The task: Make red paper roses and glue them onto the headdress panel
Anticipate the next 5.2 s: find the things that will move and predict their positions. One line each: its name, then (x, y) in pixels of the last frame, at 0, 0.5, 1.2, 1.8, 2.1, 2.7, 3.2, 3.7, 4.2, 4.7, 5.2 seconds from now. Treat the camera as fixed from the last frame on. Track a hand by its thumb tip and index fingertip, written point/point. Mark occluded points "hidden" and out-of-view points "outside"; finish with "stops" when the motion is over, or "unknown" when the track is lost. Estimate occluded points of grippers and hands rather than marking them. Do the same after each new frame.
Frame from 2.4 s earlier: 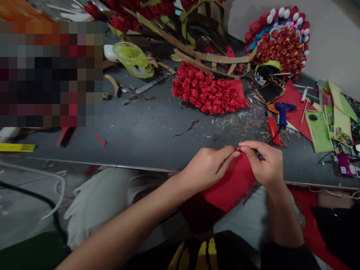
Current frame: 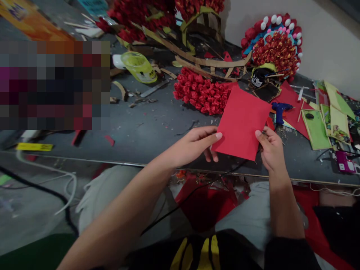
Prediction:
red paper sheet: (242, 124) (243, 120) (246, 120) (216, 148) (216, 147) (221, 145) (223, 143) (224, 143) (227, 144) (229, 144) (235, 140)
left hand: (227, 136)/(221, 145) (229, 135)/(221, 139) (223, 132)/(225, 131) (203, 139)/(204, 142) (202, 139)/(206, 136) (215, 146)/(216, 133) (218, 147)/(223, 133) (221, 147)/(224, 132) (224, 148)/(225, 132) (226, 149)/(225, 131) (227, 152)/(228, 136)
right hand: (255, 131)/(251, 129) (256, 130)/(255, 128) (262, 126)/(260, 124) (224, 142)/(221, 134) (222, 144)/(218, 135) (222, 143)/(232, 130) (222, 141)/(235, 126) (229, 149)/(236, 135) (239, 161)/(243, 148) (240, 147)/(246, 132) (247, 138)/(247, 132)

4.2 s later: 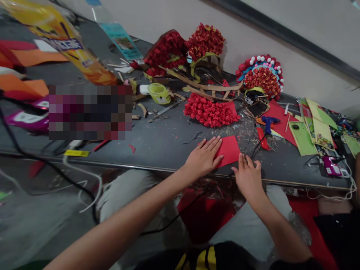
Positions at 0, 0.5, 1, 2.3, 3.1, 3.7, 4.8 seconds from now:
left hand: (222, 155)/(222, 142) (223, 156)/(222, 141) (224, 158)/(225, 145) (210, 156)/(214, 144) (211, 152)/(212, 149) (216, 156)/(213, 149) (211, 155)/(226, 146)
right hand: (235, 166)/(239, 155) (235, 154)/(240, 141) (241, 146)/(241, 141) (224, 164)/(215, 158) (221, 170)/(214, 158) (225, 169)/(216, 166) (223, 161)/(225, 150)

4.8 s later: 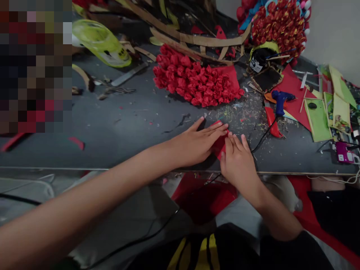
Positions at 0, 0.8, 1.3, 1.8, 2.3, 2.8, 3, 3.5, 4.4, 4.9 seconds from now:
red paper sheet: (220, 145) (220, 143) (220, 142) (220, 142) (221, 140) (228, 145) (227, 146) (228, 143) (225, 137) (218, 125)
right hand: (224, 152)/(225, 137) (224, 157)/(225, 140) (224, 158)/(226, 142) (226, 162)/(229, 145) (222, 165)/(223, 149) (220, 173)/(219, 157) (219, 173)/(219, 158) (222, 167)/(221, 163) (237, 139)/(249, 115) (235, 141)/(234, 124)

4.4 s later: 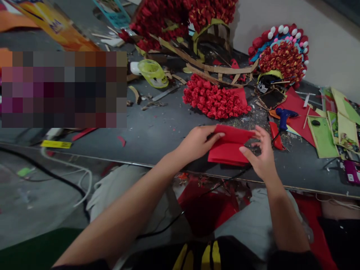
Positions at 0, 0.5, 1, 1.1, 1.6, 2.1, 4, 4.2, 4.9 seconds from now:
red paper sheet: (232, 146) (227, 134) (240, 137) (243, 142) (246, 134) (243, 140) (227, 139) (229, 138) (233, 141)
left hand: (222, 134)/(225, 136) (220, 125)/(218, 122) (233, 166)/(232, 121) (235, 166)/(238, 132) (222, 129)/(214, 131) (223, 130)/(216, 138) (194, 114)/(184, 113) (191, 114)/(175, 114) (201, 139)/(204, 125)
right hand: (242, 147)/(254, 128) (240, 148)/(241, 134) (248, 145)/(253, 137) (250, 145)/(255, 139) (259, 145)/(259, 144) (246, 153)/(244, 146) (279, 152)/(275, 148) (281, 149)/(276, 147) (280, 153)/(280, 144)

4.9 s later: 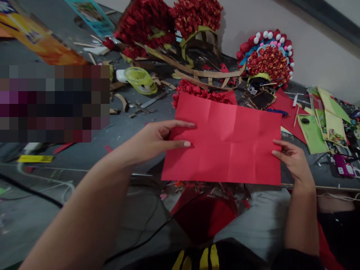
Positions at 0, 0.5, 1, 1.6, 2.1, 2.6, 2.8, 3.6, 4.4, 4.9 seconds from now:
red paper sheet: (225, 143) (221, 120) (221, 125) (218, 137) (217, 139) (228, 131) (227, 140) (207, 132) (222, 155) (219, 160)
left hand: (192, 143)/(195, 128) (180, 124)/(179, 119) (204, 140)/(207, 126) (212, 142)/(218, 143) (215, 150)/(222, 150) (161, 118)/(169, 115) (218, 153)/(220, 147) (202, 141)/(205, 139) (214, 161)/(220, 154) (209, 158)/(215, 158)
right hand: (272, 152)/(272, 142) (278, 143)/(279, 138) (274, 144)/(271, 146) (231, 154)/(227, 146) (228, 151)/(223, 149) (257, 142)/(253, 141) (233, 151)/(228, 149) (237, 155)/(239, 162) (236, 156)/(230, 165) (235, 162)/(231, 159)

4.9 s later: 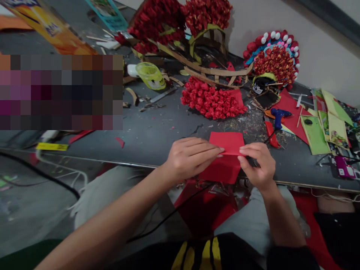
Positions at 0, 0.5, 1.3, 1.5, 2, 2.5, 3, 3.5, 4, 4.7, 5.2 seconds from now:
red paper sheet: (226, 155) (233, 145) (230, 155) (224, 164) (230, 137) (230, 138) (231, 135) (229, 144) (228, 144) (227, 142) (236, 133)
left hand: (217, 153)/(222, 153) (225, 160)/(231, 162) unknown
right hand: (241, 157)/(238, 154) (240, 162)/(235, 163) (267, 160)/(263, 158) (256, 149)/(252, 145) (246, 145)/(249, 133) (246, 145)/(246, 135) (245, 154)/(242, 141) (241, 163)/(235, 167) (245, 162)/(238, 166) (258, 152)/(247, 147) (253, 143)/(251, 129)

